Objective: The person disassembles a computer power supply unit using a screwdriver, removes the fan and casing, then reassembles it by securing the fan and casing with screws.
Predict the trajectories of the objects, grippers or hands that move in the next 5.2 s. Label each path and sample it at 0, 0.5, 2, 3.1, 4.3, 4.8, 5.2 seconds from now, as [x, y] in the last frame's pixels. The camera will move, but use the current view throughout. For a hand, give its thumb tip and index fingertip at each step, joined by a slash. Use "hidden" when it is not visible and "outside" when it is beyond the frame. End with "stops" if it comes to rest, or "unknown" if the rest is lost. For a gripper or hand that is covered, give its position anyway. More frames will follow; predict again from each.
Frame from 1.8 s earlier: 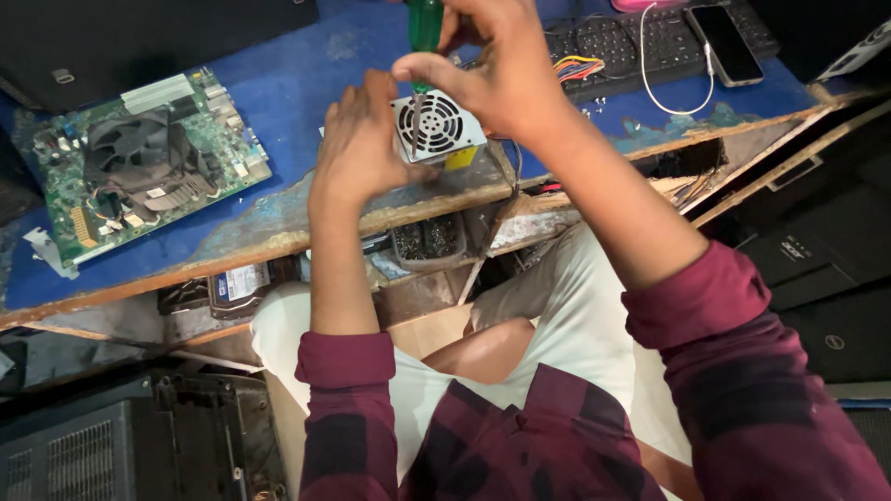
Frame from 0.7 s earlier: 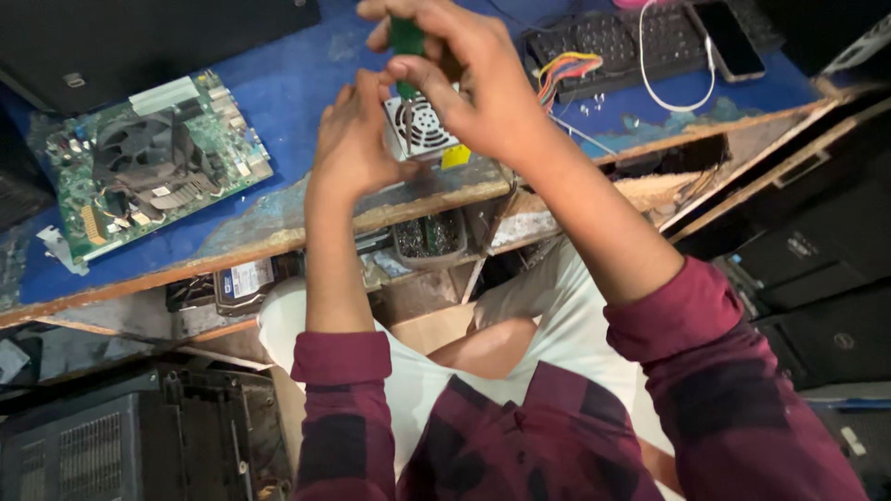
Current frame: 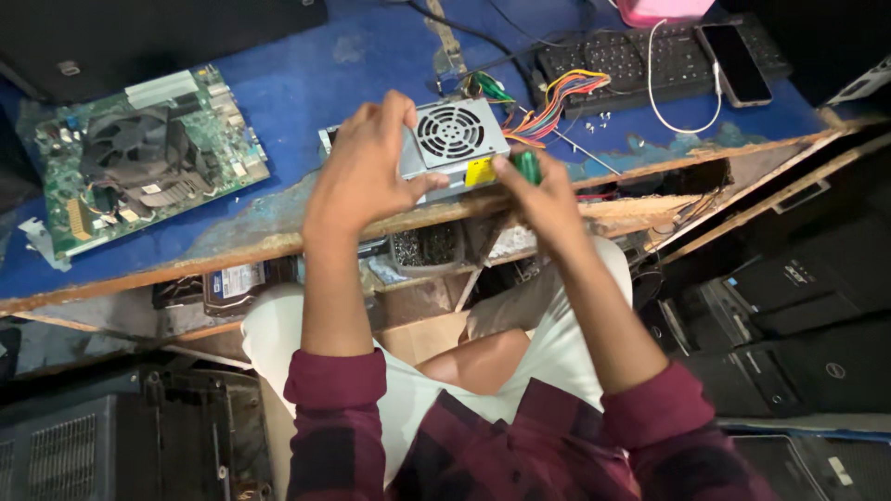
green-handled screwdriver: [528, 178] [532, 185] [514, 73] [460, 88] [440, 97] stops
right hand: [499, 161]/[500, 166] [501, 149]/[504, 167] [562, 6]/outside [481, 25]/[466, 16] [423, 56]/[446, 45] [422, 56]/[451, 42] [436, 95]/[427, 48]

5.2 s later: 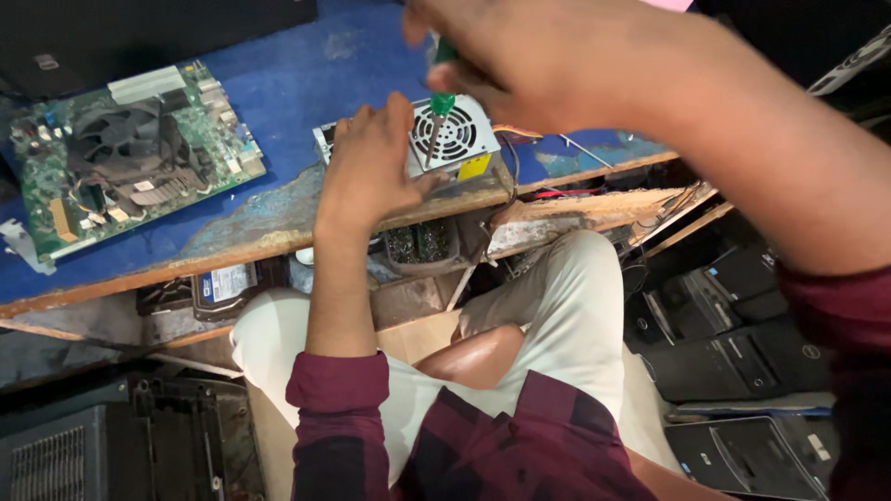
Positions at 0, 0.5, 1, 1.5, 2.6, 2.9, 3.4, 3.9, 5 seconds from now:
green-handled screwdriver: [443, 97] [433, 129] [460, 90] [510, 103] [485, 105] [452, 117] [472, 123] [484, 138] [494, 112]
silver power supply cover with fan grille: [422, 142] [422, 145] [420, 145] [426, 159] [434, 165] stops
power supply base with colored wires: [409, 150] [410, 152] [404, 154] [385, 143] stops
left hand: [440, 181]/[404, 120] [439, 184]/[409, 118] [432, 187]/[403, 104] [379, 203]/[358, 200] [405, 211]/[397, 188] [415, 204]/[406, 196] stops
right hand: [441, 95]/[430, 48] [423, 108]/[398, 59] [447, 85]/[447, 28] [512, 94]/[521, 40] [476, 106]/[471, 7] [432, 105]/[409, 42] [450, 103]/[435, 35] [467, 126]/[455, 75] [457, 129]/[463, 57]

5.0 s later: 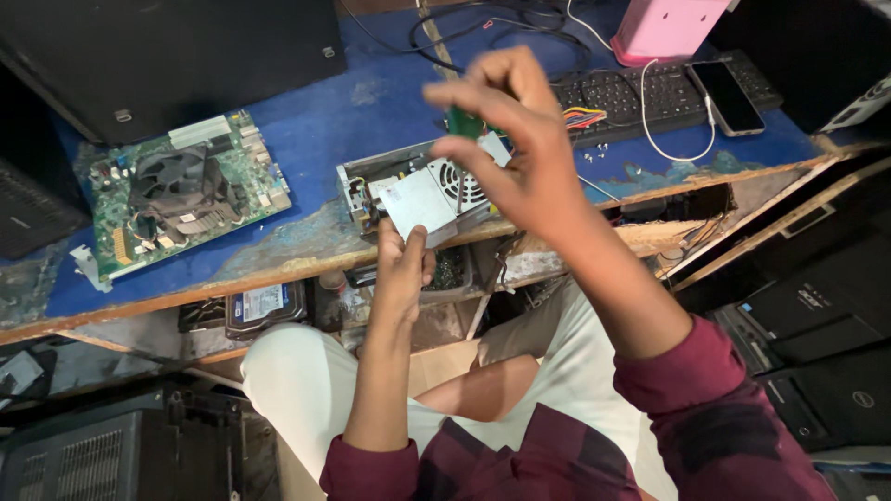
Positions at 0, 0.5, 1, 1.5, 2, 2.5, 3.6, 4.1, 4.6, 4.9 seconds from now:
green-handled screwdriver: [464, 136] [466, 149] [454, 153] [473, 154] [463, 155] [467, 146] [459, 143] [673, 97] [597, 173] [639, 203]
silver power supply cover with fan grille: [443, 192] [443, 195] [442, 196] [444, 194] [445, 193] [448, 197] [447, 194] [456, 190] [462, 190] [462, 181]
left hand: [421, 227]/[415, 223] [421, 226]/[415, 224] [423, 228]/[417, 224] [423, 229]/[417, 224] [423, 226]/[416, 215] [425, 227]/[418, 219] [424, 224]/[416, 220] [423, 225]/[408, 220] [421, 221]/[399, 229] [455, 228]/[439, 220]
right hand: [436, 151]/[435, 94] [435, 153]/[433, 108] [444, 174]/[425, 126] [457, 145]/[447, 94] [470, 155]/[446, 105] [462, 157]/[441, 101] [442, 154]/[431, 103] [678, 68]/[697, 46] [574, 177]/[588, 169] [583, 163]/[586, 161]

